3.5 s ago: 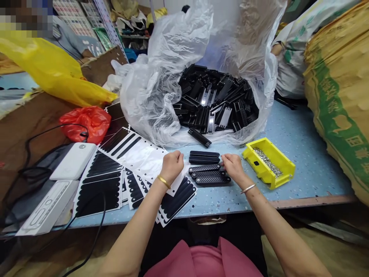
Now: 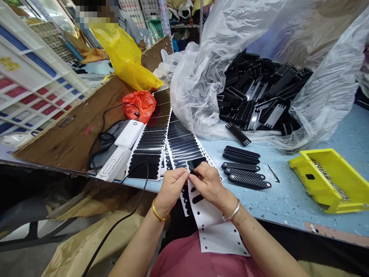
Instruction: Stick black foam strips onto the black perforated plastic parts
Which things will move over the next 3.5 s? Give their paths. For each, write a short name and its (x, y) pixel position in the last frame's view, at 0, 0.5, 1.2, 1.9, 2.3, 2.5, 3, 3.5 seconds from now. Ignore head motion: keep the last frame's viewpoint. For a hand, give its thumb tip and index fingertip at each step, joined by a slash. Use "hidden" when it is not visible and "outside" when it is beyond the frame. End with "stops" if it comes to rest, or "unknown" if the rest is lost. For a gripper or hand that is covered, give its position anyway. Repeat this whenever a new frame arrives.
white backing sheet with black foam strips: (211, 210) (212, 214) (213, 212) (185, 158) (197, 153) stops
black foam strip: hidden hidden hidden (255, 169) (253, 174) (254, 176) (254, 177) (246, 173)
left hand: (191, 171)/(186, 185) (193, 172)/(188, 185) (197, 174)/(195, 183) (154, 127)/(154, 128) (232, 166)/(228, 180) (236, 170)/(230, 179) (231, 169)/(229, 180) (229, 164)/(223, 169)
right hand: (192, 174)/(195, 181) (199, 174)/(197, 183) (198, 173)/(199, 179) (281, 173)/(280, 171) (285, 182)/(280, 179) (287, 185)/(278, 182) (289, 187)/(277, 182) (285, 184)/(280, 179)

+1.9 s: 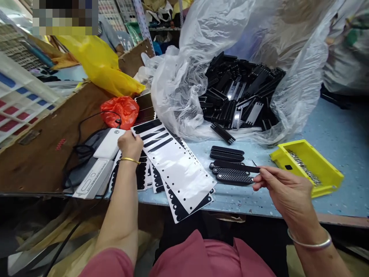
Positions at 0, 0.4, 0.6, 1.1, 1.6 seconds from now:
white backing sheet with black foam strips: (173, 163) (181, 158) stops
black foam strip: (238, 167) (236, 172) (238, 175) (237, 175) (230, 172)
left hand: (136, 135)/(136, 135) (216, 167)/(214, 182) (220, 171)/(216, 180) (216, 170)/(216, 181) (214, 165)/(209, 170)
right hand: (260, 169)/(260, 167) (264, 177)/(260, 175) (266, 180)/(258, 178) (268, 181)/(258, 178) (265, 179)/(261, 174)

